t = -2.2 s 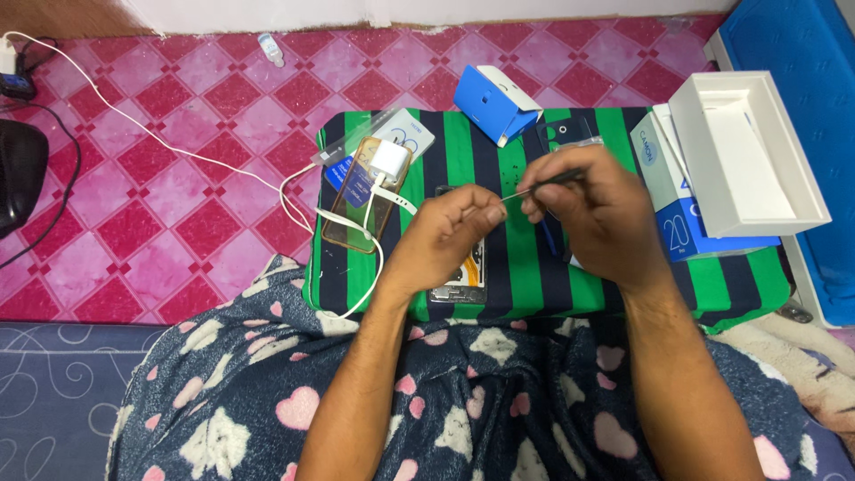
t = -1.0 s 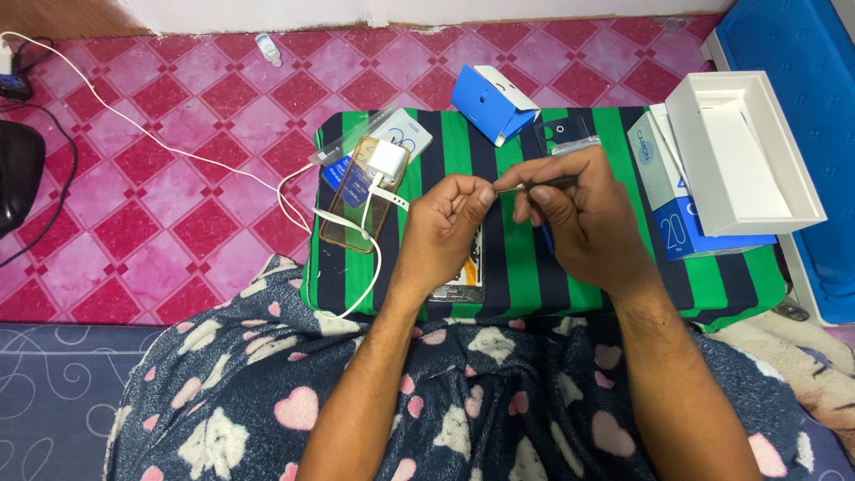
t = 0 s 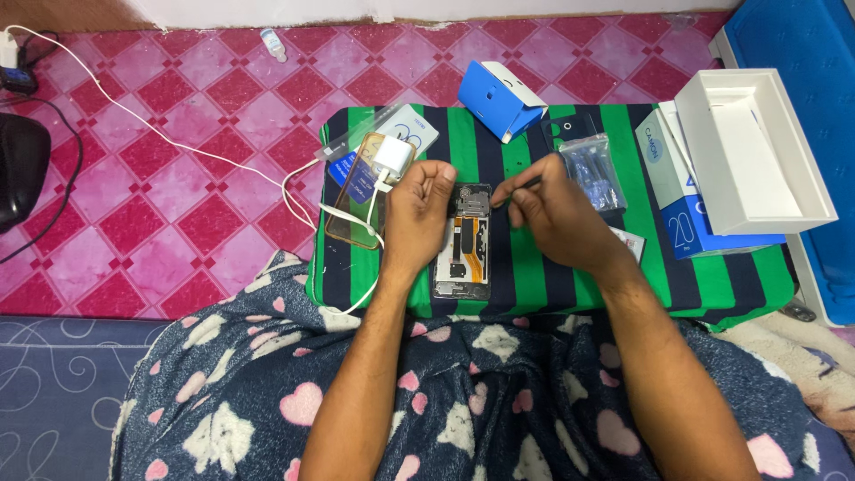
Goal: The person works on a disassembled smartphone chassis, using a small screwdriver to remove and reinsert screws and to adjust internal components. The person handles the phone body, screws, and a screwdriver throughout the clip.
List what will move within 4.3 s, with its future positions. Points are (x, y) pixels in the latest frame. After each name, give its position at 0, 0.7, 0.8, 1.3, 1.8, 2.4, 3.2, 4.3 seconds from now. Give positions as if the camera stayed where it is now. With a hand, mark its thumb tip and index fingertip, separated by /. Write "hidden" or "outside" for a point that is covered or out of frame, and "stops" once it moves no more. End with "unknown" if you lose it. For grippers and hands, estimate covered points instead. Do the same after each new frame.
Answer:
small black screwdriver: (524, 188) (509, 197) (508, 197) (506, 198) (504, 198) (502, 197) (487, 197) (463, 211)
left hand: (451, 168)/(455, 176) (454, 175)/(452, 183) (453, 175)/(451, 183) (455, 176)/(454, 184) (455, 175)/(453, 182) (457, 176)/(455, 184) (469, 189)/(464, 191) (490, 212)/(490, 198)
right hand: (516, 190)/(522, 186) (505, 203)/(508, 195) (501, 202)/(505, 193) (500, 204)/(504, 195) (498, 202)/(502, 193) (497, 202)/(503, 194) (495, 204)/(505, 197) (473, 205)/(514, 204)

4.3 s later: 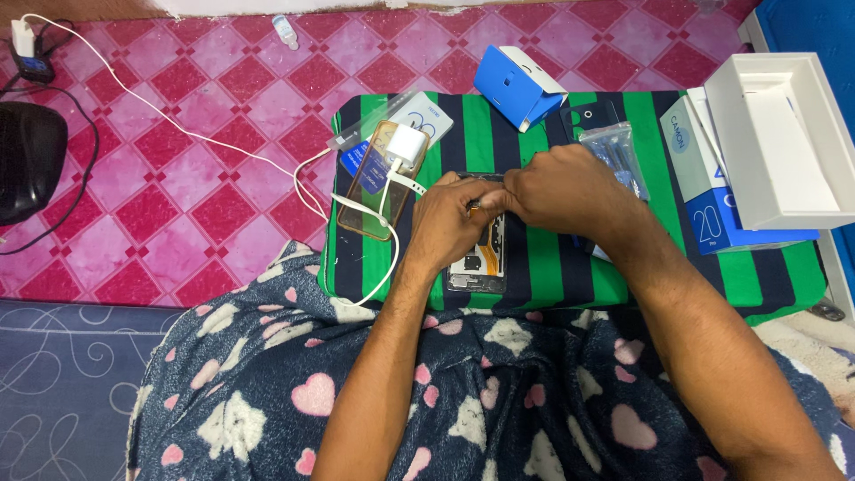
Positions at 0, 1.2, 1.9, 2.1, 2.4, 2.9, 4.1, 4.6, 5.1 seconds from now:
small black screwdriver: (477, 204) (478, 206) (480, 205) (480, 204) (481, 204) (482, 203) (477, 172) (476, 171) (481, 188)
left hand: (504, 206)/(505, 191) (510, 207)/(508, 193) (508, 205)/(505, 198) (510, 205)/(508, 197) (509, 204)/(507, 199) (505, 202)/(511, 191) (487, 181)/(493, 167) (490, 183)/(491, 165) (498, 193)/(497, 178)
right hand: (488, 199)/(529, 198) (490, 201)/(522, 191) (497, 185)/(527, 192) (497, 181)/(525, 192) (489, 187)/(528, 195) (505, 191)/(523, 187) (539, 182)/(540, 175) (526, 168)/(537, 166) (516, 171)/(518, 174)

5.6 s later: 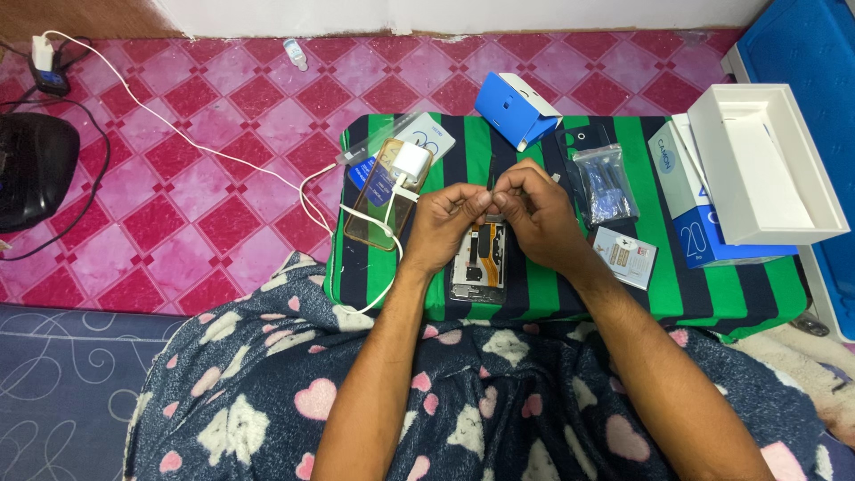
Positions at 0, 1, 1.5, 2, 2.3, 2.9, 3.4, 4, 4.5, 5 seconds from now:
small black screwdriver: (490, 191) (531, 182) (529, 185) (522, 194) (521, 193) (522, 199) (521, 200) (523, 192) stops
left hand: (485, 198)/(495, 201) (486, 207)/(488, 212) (484, 206)/(487, 207) (472, 201)/(484, 202) (471, 199)/(483, 202) (472, 200)/(484, 201) (472, 200)/(484, 202) (480, 198)/(487, 203) (474, 191)/(483, 193) (458, 177)/(466, 178)
right hand: (496, 197)/(498, 196) (532, 186)/(527, 181) (529, 188)/(528, 178) (517, 199)/(520, 188) (516, 198)/(519, 188) (512, 201)/(517, 191) (512, 202)/(517, 191) (513, 193)/(523, 186) (524, 183)/(531, 178) (524, 179)/(527, 178)

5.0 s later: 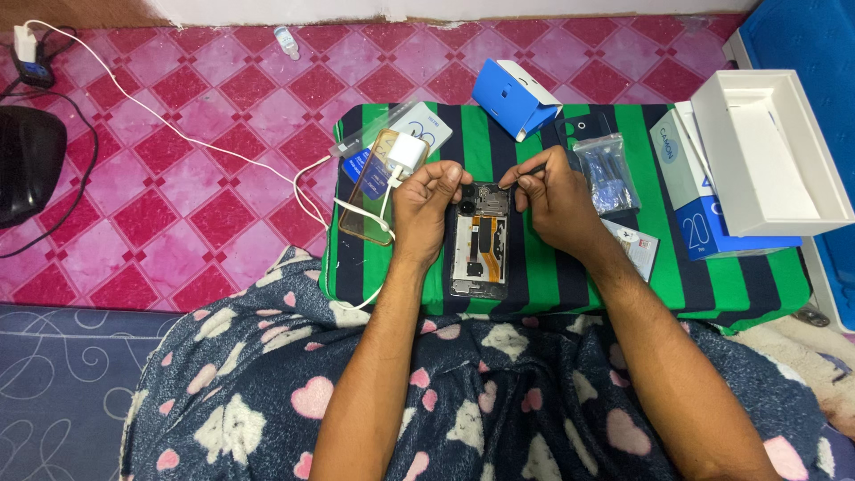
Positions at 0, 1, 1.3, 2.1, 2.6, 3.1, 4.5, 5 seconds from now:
small black screwdriver: (525, 180) (502, 185) (502, 182) (474, 190) (487, 187) (476, 192) (460, 167) (466, 169)
left hand: (455, 170)/(463, 170) (459, 169)/(468, 171) (460, 170)/(469, 172) (494, 192)/(487, 183) (492, 186)/(493, 175) (493, 191)/(490, 185) (472, 172)/(473, 160) (475, 178)/(475, 162)
right hand: (522, 171)/(526, 170) (498, 187)/(504, 178) (495, 183)/(502, 176) (472, 178)/(511, 191) (496, 172)/(509, 169) (475, 171)/(513, 179) (548, 193)/(550, 189) (536, 187)/(546, 188)

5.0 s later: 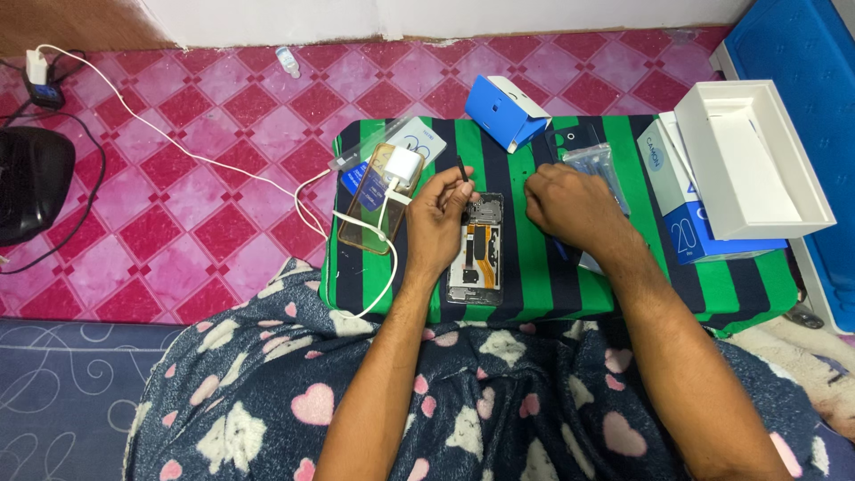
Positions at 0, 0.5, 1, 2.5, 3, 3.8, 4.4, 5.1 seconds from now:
small black screwdriver: (460, 178) (476, 201) (493, 185) (510, 201) (509, 202) (527, 192) (540, 246) (528, 250)
opened smartphone chassis: (476, 249) (476, 249) (476, 249) (476, 249) (476, 249) (476, 249) (480, 232) (479, 230)
left hand: (468, 186)/(468, 171) (487, 202)/(490, 195) (484, 200)/(490, 203) (464, 192)/(477, 200) (467, 194)/(481, 202) (483, 218)/(475, 191) (491, 280)/(490, 216) (483, 266)/(490, 212)
right hand: (527, 194)/(538, 195) (498, 203)/(501, 196) (494, 207)/(496, 197) (500, 203)/(514, 196) (499, 205)/(513, 198) (524, 191)/(534, 184) (533, 243)/(540, 243) (520, 249)/(521, 253)

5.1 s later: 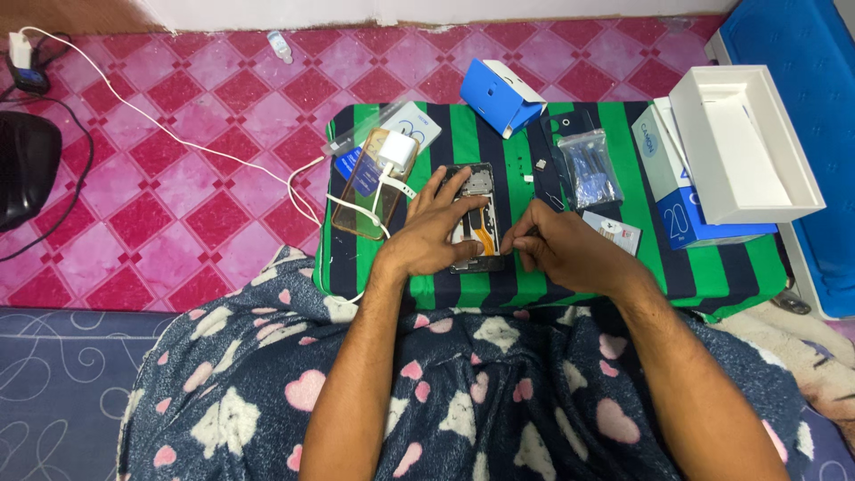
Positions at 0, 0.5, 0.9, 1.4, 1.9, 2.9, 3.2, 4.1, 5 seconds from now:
small black screwdriver: (524, 238) (515, 241) (515, 243) (513, 245) (501, 244) (488, 245) stops
right hand: (516, 237)/(517, 241) (510, 242)/(510, 243) (508, 247)/(511, 244) (512, 254)/(515, 244) (493, 247)/(497, 244) (491, 255)/(493, 247) (491, 255)/(491, 246) (492, 254)/(497, 247) (485, 256)/(497, 249)

